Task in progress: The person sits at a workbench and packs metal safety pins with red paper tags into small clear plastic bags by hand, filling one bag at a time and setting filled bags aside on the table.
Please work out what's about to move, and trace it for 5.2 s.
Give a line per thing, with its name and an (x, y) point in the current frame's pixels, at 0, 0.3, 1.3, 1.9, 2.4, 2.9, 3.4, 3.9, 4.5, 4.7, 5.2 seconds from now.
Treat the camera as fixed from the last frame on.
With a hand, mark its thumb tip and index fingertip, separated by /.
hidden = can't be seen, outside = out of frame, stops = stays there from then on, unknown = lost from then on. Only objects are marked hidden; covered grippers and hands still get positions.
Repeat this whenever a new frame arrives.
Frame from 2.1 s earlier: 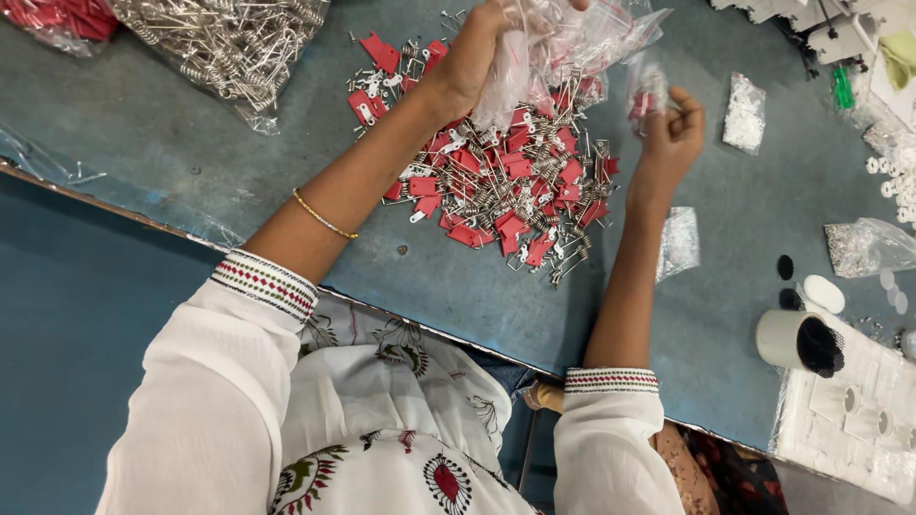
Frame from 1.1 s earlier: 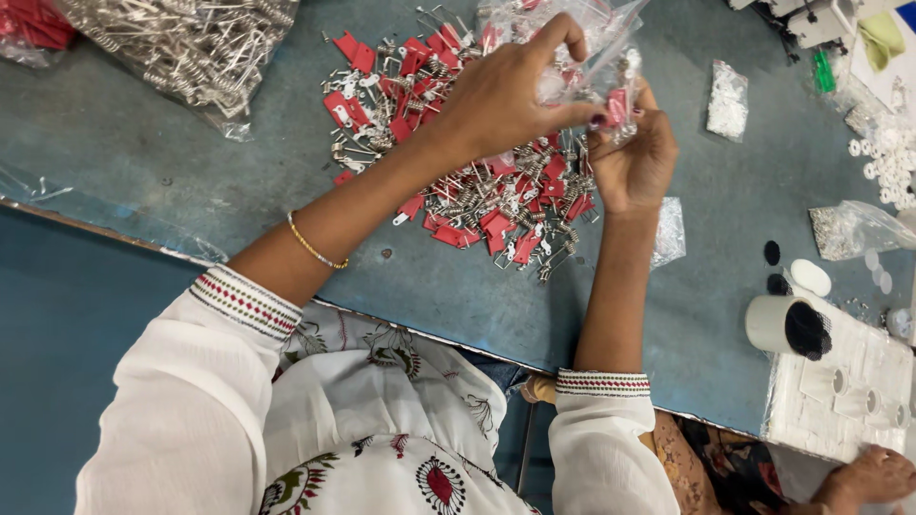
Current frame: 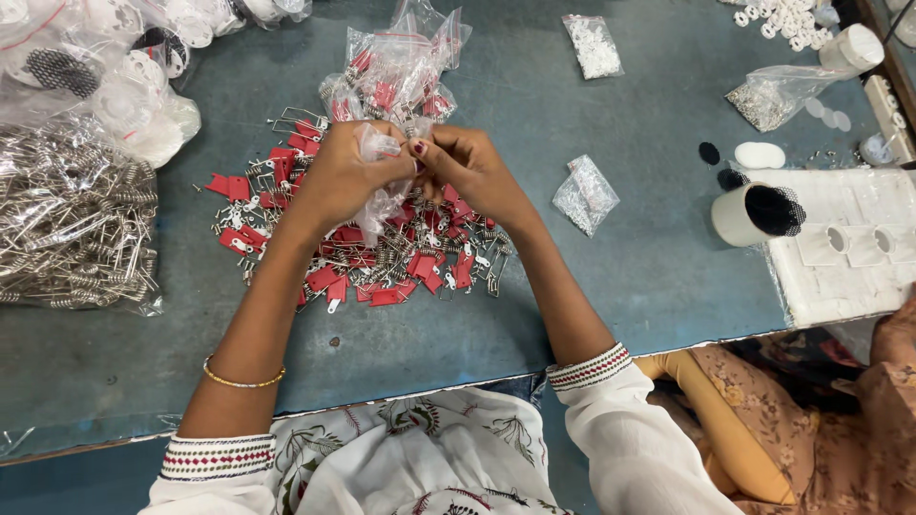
crumpled bunch of clear plastic bags: (381, 179) (378, 199) (362, 149) (336, 143) (372, 139) (361, 129) (357, 132) (359, 132) (358, 134) (358, 135) (360, 149)
small clear bag of pins and red tags: hidden hidden (406, 144) (455, 110) (422, 122) (418, 119) (416, 121) (421, 115) (422, 110) (423, 113) (430, 128)
left hand: (411, 164)/(406, 166) (390, 153)/(396, 160) (364, 122)/(349, 135) (357, 120)/(349, 121) (402, 136)/(392, 107) (386, 112)/(380, 102) (381, 111)/(379, 107) (384, 110)/(381, 103) (388, 111)/(384, 103) (388, 111)/(386, 104) (395, 122)/(383, 127)
right hand: (422, 146)/(416, 168) (427, 147)/(422, 170) (430, 131)/(390, 133) (487, 92)/(471, 116) (446, 113)/(445, 109) (449, 113)/(455, 105) (462, 108)/(462, 106) (472, 106)/(473, 105) (482, 95)/(482, 89) (472, 99)/(480, 72) (469, 105)/(469, 93)

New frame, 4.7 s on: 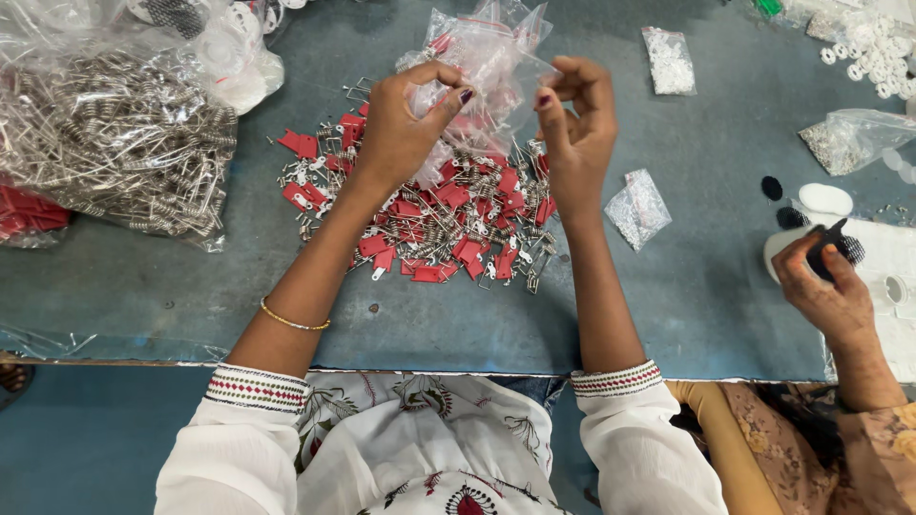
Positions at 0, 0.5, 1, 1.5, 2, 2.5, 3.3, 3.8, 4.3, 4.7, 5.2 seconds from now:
crumpled bunch of clear plastic bags: (428, 114) (429, 128) (381, 104) (491, 167) (500, 152) (462, 177) (499, 166) (482, 155) (481, 157) stops
left hand: (461, 96)/(459, 88) (468, 106)/(455, 110) (403, 65)/(385, 79) (488, 126)/(511, 99) (485, 129)/(507, 120) (437, 144)/(474, 126) (475, 133)/(503, 142) (477, 120)/(518, 105) (487, 130)/(526, 109) (492, 132)/(516, 117) (488, 150)/(501, 172)
right hand: (547, 96)/(559, 71) (543, 101)/(546, 90) (592, 90)/(572, 88) (457, 173)/(473, 147) (512, 140)/(505, 119) (457, 173)/(442, 118) (474, 158)/(483, 136) (477, 152)/(476, 97) (469, 145)/(462, 99) (483, 135)/(468, 103) (487, 148)/(465, 136)

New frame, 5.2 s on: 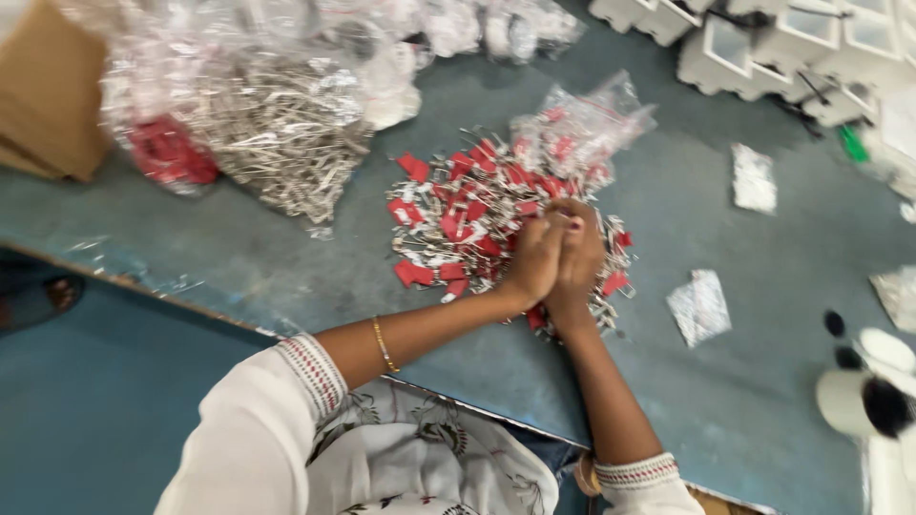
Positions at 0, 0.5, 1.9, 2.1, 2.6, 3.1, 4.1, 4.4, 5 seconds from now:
crumpled bunch of clear plastic bags: (561, 229) (538, 215) (580, 168) (603, 191) (592, 170) (596, 170) (594, 183) (600, 195) (602, 203)
clear zip bags of pins and red tags: hidden hidden (634, 187) (634, 176) (633, 150) (637, 156) (623, 163) stops
left hand: (569, 219)/(575, 241) (572, 203)/(559, 235) (610, 178)/(603, 147) (634, 209)/(630, 177) (621, 177)/(619, 169) (623, 186)/(625, 175) (622, 203)/(618, 206) (622, 210)/(607, 204) (620, 217)/(613, 211)
right hand: (579, 222)/(557, 204) (628, 135)/(650, 103) (667, 184)/(664, 187) (653, 167)/(645, 170) (654, 162)/(639, 162) (663, 180)/(648, 180) (634, 193)/(625, 206) (634, 198)/(625, 210) (642, 199)/(627, 223)

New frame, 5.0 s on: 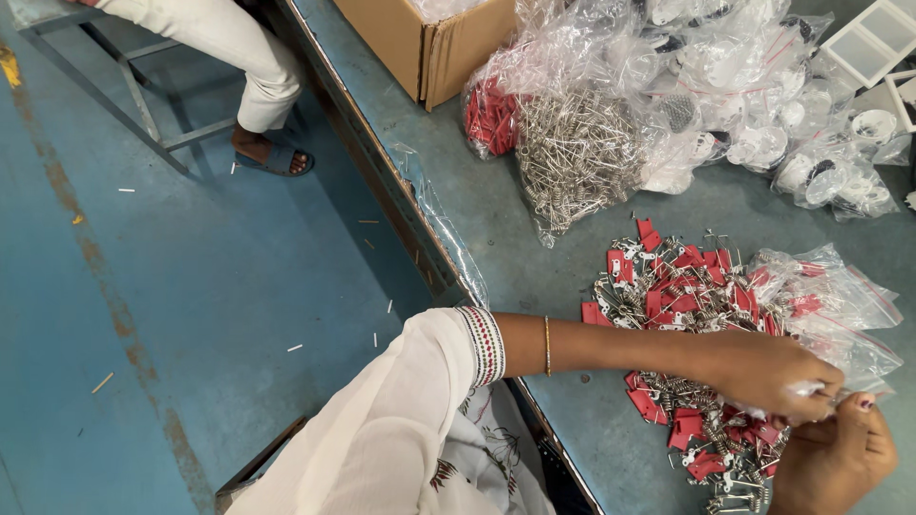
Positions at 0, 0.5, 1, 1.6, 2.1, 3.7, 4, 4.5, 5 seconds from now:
crumpled bunch of clear plastic bags: (804, 391) (811, 377) (825, 363) (773, 344) (759, 332) (697, 301) (696, 288) (714, 298) (716, 298)
clear zip bags of pins and red tags: (853, 372) (856, 383) (859, 375) (826, 377) (813, 388) (728, 340) (725, 331) (743, 342) (744, 342)
left hand: (820, 418)/(811, 406) (850, 390)/(827, 397) (839, 375)/(831, 349) (828, 352)/(802, 351) (801, 356)/(783, 332) (711, 303)/(740, 291) (713, 297)/(743, 279) (730, 305)/(753, 300) (726, 305)/(751, 308)
right hand: (857, 418)/(818, 429) (854, 420)/(834, 428) (842, 423)/(838, 433) (872, 436)/(804, 410) (878, 426)/(836, 430) outside outside outside outside

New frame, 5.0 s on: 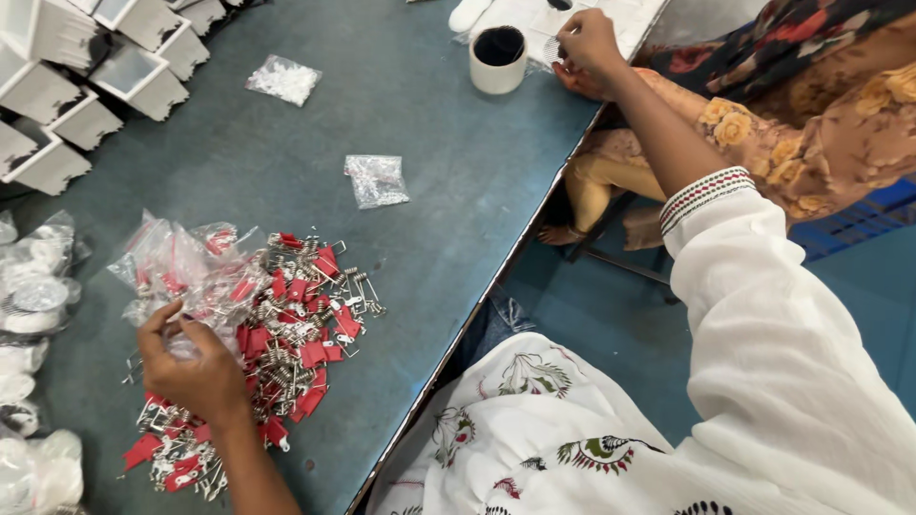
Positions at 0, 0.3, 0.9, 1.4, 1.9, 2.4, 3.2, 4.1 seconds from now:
crumpled bunch of clear plastic bags: (182, 340) (183, 341) (182, 344) (184, 347) (139, 316) (147, 395) (166, 386) (196, 349)
clear zip bags of pins and red tags: (222, 298) (224, 297) (223, 294) (223, 300) (199, 281) (230, 320) (201, 315) (178, 280)
small black mesh piece: (556, 24) (561, 40) outside outside outside outside outside hidden
left hand: (187, 328)/(179, 312) (191, 330)/(185, 313) (189, 328)/(186, 318) (190, 331)/(184, 318) (155, 297)/(151, 279) (169, 345)/(126, 333) (161, 350)/(143, 325) (187, 329)/(196, 330)
right hand: (545, 23)/(547, 31) (546, 14)/(551, 18) (534, 19)/(547, 12) (525, 142)/(522, 133) (349, 254)/(329, 238) (293, 271)/(274, 291) (225, 255)/(241, 279) (170, 232)/(181, 234)

